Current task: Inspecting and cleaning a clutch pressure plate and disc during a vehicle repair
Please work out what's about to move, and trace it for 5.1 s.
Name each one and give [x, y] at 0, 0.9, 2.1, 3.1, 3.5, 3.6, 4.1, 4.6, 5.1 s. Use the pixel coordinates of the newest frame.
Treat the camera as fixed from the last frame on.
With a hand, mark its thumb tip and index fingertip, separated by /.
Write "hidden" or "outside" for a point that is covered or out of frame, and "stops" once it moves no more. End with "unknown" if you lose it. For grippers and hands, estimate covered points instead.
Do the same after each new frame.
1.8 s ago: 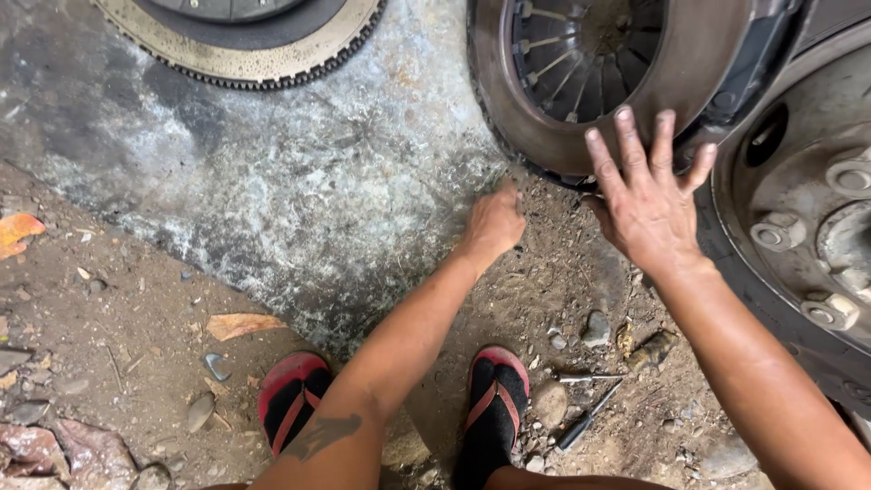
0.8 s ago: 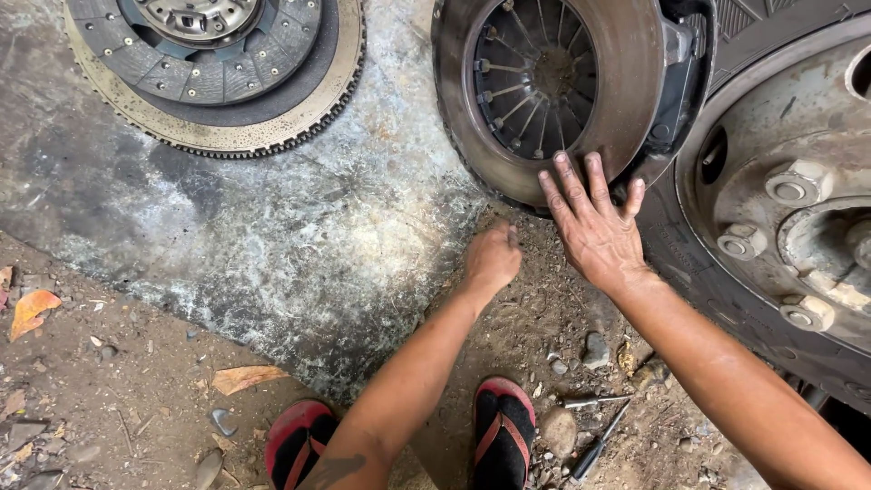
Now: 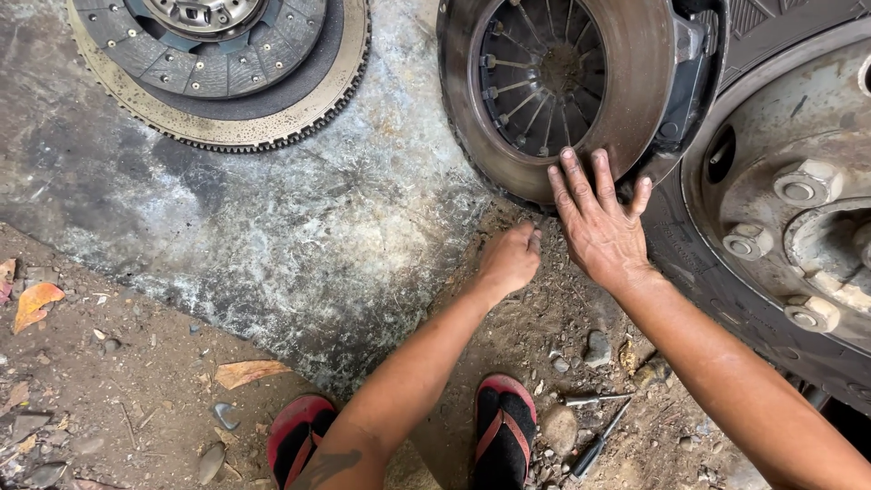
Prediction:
small thin metal scraper blade: hidden [544, 260] hidden hidden [628, 279] hidden hidden hidden hidden
left hand: [528, 234]/[533, 244] [545, 269]/[546, 268] [595, 291]/[602, 289] [602, 292]/[600, 275] [603, 294]/[616, 283] [596, 310]/[609, 303] [591, 333]/[585, 334] [563, 324]/[559, 317] [525, 318]/[522, 318]
right hand: [571, 211]/[554, 169] [688, 219]/[683, 182] [744, 257]/[738, 233] [745, 258]/[738, 238] [749, 255]/[744, 236] [748, 257]/[746, 238] [743, 260]/[740, 241] [742, 257]/[737, 240] [712, 240]/[731, 236]

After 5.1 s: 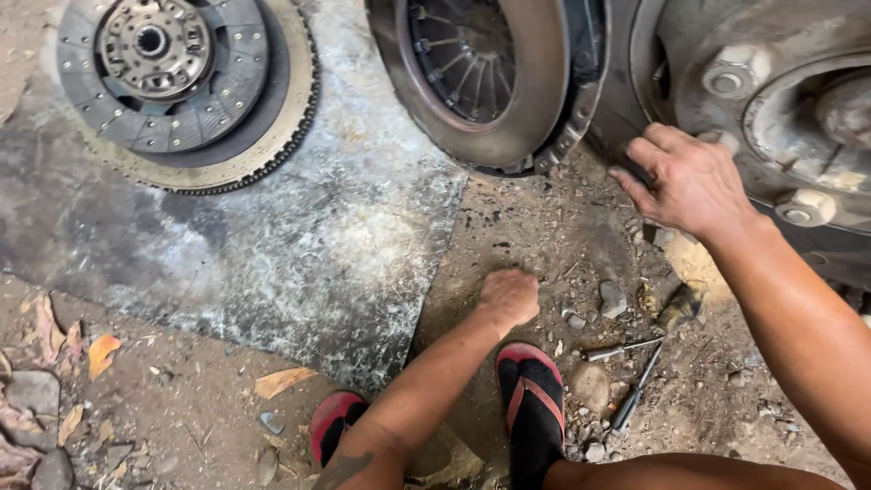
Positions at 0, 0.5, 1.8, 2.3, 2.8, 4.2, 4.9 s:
small thin metal scraper blade: hidden hidden [515, 253] [515, 246] [541, 268] [580, 253] [571, 240]
small yellowish dirty leaf scrap: [646, 298] [646, 298] [646, 298] [646, 298] [646, 298] [594, 254] [585, 241]
left hand: [521, 294]/[520, 295] [525, 282]/[536, 274] [510, 263]/[509, 260] [518, 249]/[526, 257] [536, 275]/[537, 280] [570, 263]/[571, 270] [553, 256]/[560, 255]
right hand: [626, 167]/[640, 156] [613, 196]/[624, 184] [562, 263]/[559, 243] [539, 240]/[540, 238] [646, 262]/[651, 253] [605, 256]/[602, 246] [601, 242]/[594, 236]

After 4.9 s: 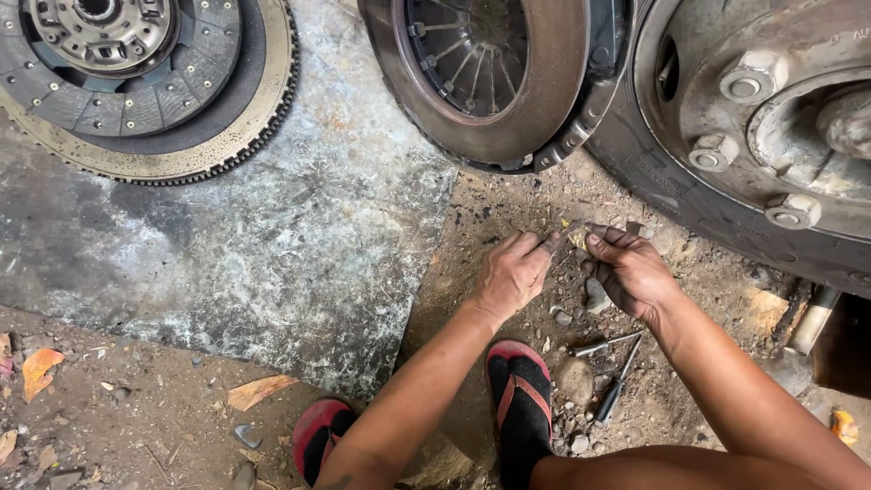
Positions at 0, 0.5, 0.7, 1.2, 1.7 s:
small thin metal scraper blade: [563, 234] [556, 232] [551, 231] [545, 220] [528, 221]
small yellowish dirty leaf scrap: [578, 235] [579, 219] [584, 217] [600, 221] [587, 257]
left hand: [545, 249]/[551, 248] [542, 246]/[546, 246] [536, 243]/[538, 244] [535, 238]/[537, 236] [522, 231]/[525, 230]
right hand: [594, 237]/[585, 230] [595, 226]/[589, 219] [599, 224]/[593, 217] [605, 235]/[610, 224] [612, 249]/[619, 248]

